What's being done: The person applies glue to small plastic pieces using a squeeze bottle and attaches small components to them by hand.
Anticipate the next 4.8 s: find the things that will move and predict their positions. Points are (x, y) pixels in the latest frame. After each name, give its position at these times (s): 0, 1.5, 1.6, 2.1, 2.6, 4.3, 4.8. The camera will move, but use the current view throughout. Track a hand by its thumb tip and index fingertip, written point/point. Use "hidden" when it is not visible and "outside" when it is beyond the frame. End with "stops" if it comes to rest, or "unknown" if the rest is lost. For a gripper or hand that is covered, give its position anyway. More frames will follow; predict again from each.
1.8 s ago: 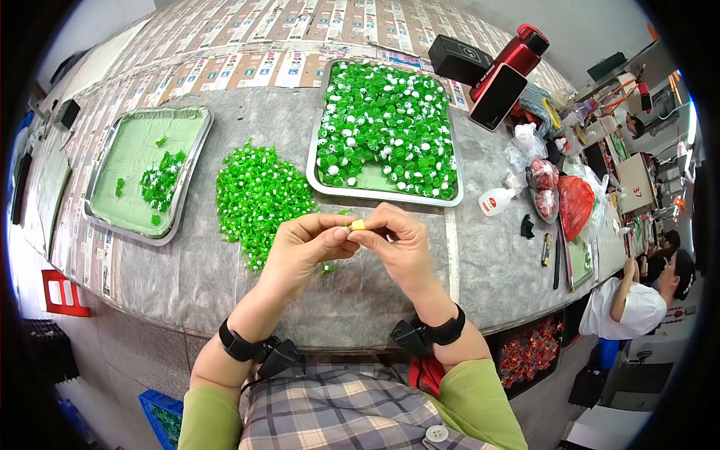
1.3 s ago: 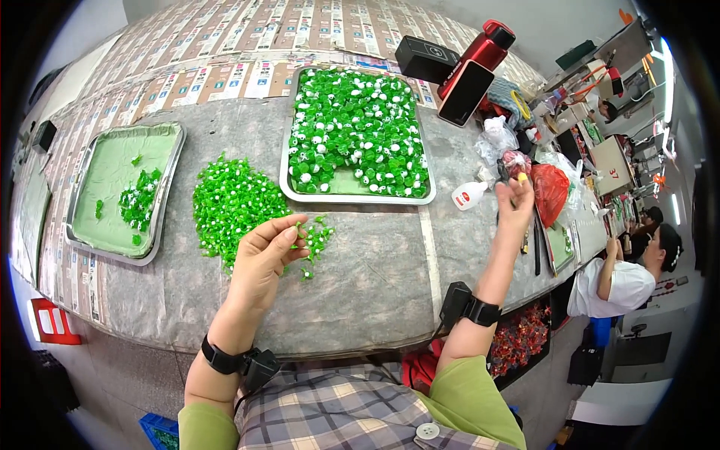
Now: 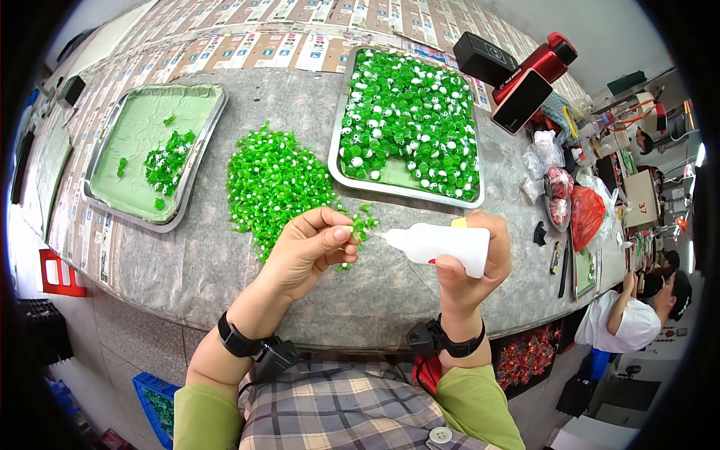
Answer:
white glue squeeze bottle: (441, 246) (448, 238) (486, 220) (513, 202) stops
small green plastic toy body: (351, 231) (349, 226) (350, 225) (347, 224) (345, 221) (362, 227) (367, 238)
left hand: (342, 228)/(342, 227) (342, 228)/(342, 218) (342, 226)/(345, 216) (337, 224)/(340, 216) (337, 220)/(340, 212) (345, 228)/(345, 220) (352, 245)/(352, 237)
right hand: (422, 263)/(460, 229) (447, 248)/(468, 223) (491, 230)/(502, 208) (511, 201)/(520, 191) (392, 169)/(401, 162) (381, 237)/(377, 219) (378, 239)/(370, 221)

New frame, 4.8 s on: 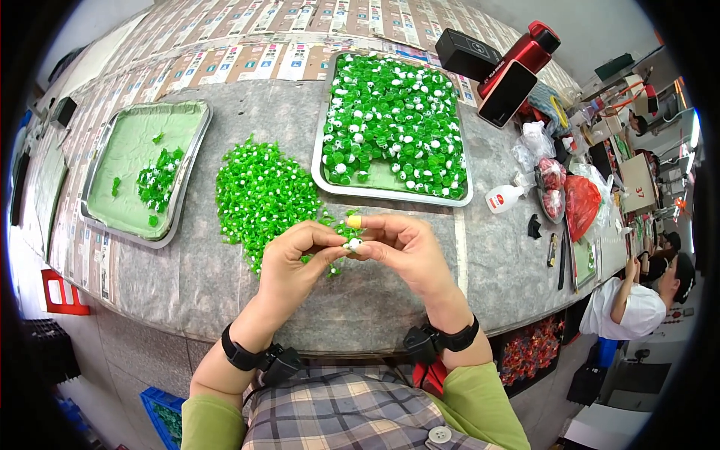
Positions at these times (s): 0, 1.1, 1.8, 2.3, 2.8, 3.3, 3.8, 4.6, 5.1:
white glue squeeze bottle: (503, 198) (503, 198) (503, 198) (514, 188) (461, 225) (428, 244) (434, 240) (430, 241) (503, 179)
small green plastic toy body: (344, 244) hidden (119, 155) stops
small green plastic toy body: hidden hidden (326, 220) (337, 227) (337, 230) (338, 234) (337, 232) (340, 231) (336, 226)
left hand: (339, 251)/(338, 243) (150, 159)/(144, 153) (323, 228)/(326, 214) (324, 229)/(328, 220) (327, 230)/(332, 226) (330, 234)/(330, 231) (328, 233)/(332, 233) (330, 233)/(329, 222) (326, 229)/(327, 220)
right hand: (363, 244)/(354, 226) (338, 269)/(338, 263) (503, 196)/(504, 191) (503, 191)/(510, 181) (462, 242)/(477, 206) (416, 260)/(444, 228) (425, 254)/(449, 223) (422, 250)/(443, 224) (500, 183)/(508, 169)

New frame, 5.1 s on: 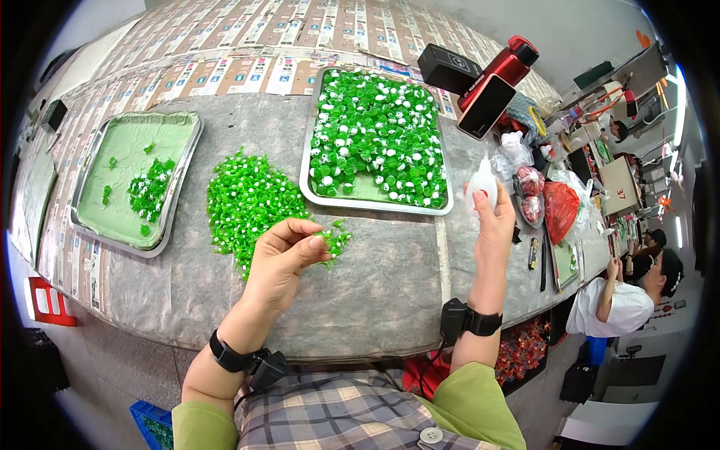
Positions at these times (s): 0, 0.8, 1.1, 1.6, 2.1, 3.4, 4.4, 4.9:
white glue squeeze bottle: (481, 188) (484, 208) stops
round green and white toy head: hidden hidden (360, 193) (366, 236) (345, 237) (344, 241) (338, 237) hidden
left hand: (315, 238)/(315, 229) (314, 232)/(316, 225) (316, 239)/(319, 233) (320, 242)/(322, 236) (326, 245)/(330, 239) (323, 241)/(324, 236) (325, 247)/(322, 240) (151, 178)/(136, 165)
right hand: (478, 191)/(486, 178) (354, 187)/(356, 179) (363, 201)/(358, 185) (372, 231)/(369, 225) (351, 239)/(354, 235) (349, 248)/(350, 233) (345, 241)/(337, 233) (334, 258)/(340, 248)

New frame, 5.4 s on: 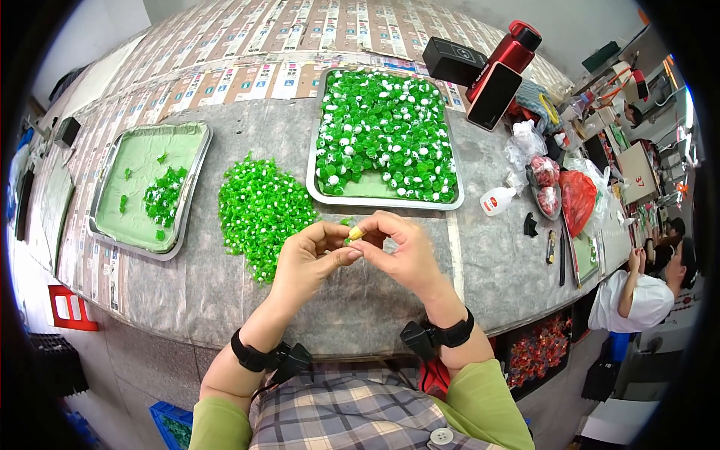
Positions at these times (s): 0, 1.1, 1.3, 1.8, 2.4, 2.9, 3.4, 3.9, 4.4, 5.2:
white glue squeeze bottle: (496, 200) (467, 185) (442, 210) (410, 234) (411, 228) (410, 231) (459, 189) (493, 198) stops
small green plastic toy body: (348, 241) (325, 230) (325, 230) (326, 233) (326, 232) (328, 232) (326, 230) (327, 228) (326, 223) (334, 233)
left hand: (355, 250)/(353, 235) (315, 228)/(318, 226) (316, 231)/(321, 227) (318, 233)/(324, 230) (319, 231)/(324, 234) (318, 233)/(320, 224) (317, 232)/(319, 223) (318, 229)/(321, 222) (317, 225)/(320, 218) (324, 235)/(327, 229)
right hand: (359, 245)/(360, 235) (462, 196)/(466, 175) (429, 224)/(450, 195) (389, 249)/(419, 218) (394, 240)/(422, 210) (396, 241)/(420, 216) (459, 198)/(469, 186) (495, 196)/(509, 184) (352, 164)/(347, 152) (365, 233)/(359, 210)

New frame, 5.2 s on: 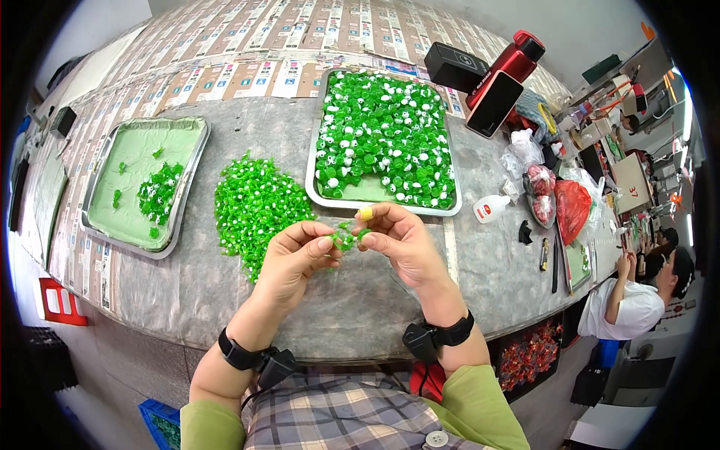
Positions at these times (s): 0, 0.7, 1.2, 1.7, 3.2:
round green and white toy head: (363, 235) (350, 249) (353, 237) (348, 244) hidden
left hand: (325, 238)/(328, 233) (320, 235)/(328, 230) (322, 235)/(325, 229) (335, 249)/(333, 242) (333, 241)/(335, 229)
right hand: (367, 238)/(362, 214) (352, 258)/(359, 237) (358, 248)/(357, 230) (357, 248)/(352, 235) (364, 236)/(366, 231)

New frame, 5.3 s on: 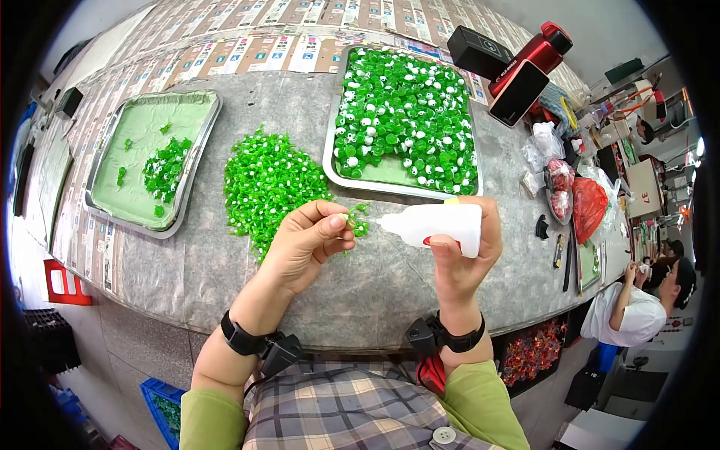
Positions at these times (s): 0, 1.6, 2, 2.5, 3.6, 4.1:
white glue squeeze bottle: (434, 227) (502, 170) (512, 202) stops
small green plastic toy body: (347, 217) (339, 209) (342, 202) (345, 200) (353, 221) (357, 231)
left hand: (337, 216)/(342, 214) (329, 213)/(332, 202) (333, 208)/(336, 203) (332, 206)/(338, 201) (346, 225)/(346, 218) (354, 239)/(352, 231)
right hand: (421, 243)/(450, 210) (501, 177)/(505, 166) (533, 193)/(549, 183) (376, 159)/(379, 148) (374, 229)/(369, 212) (377, 231)/(364, 217)

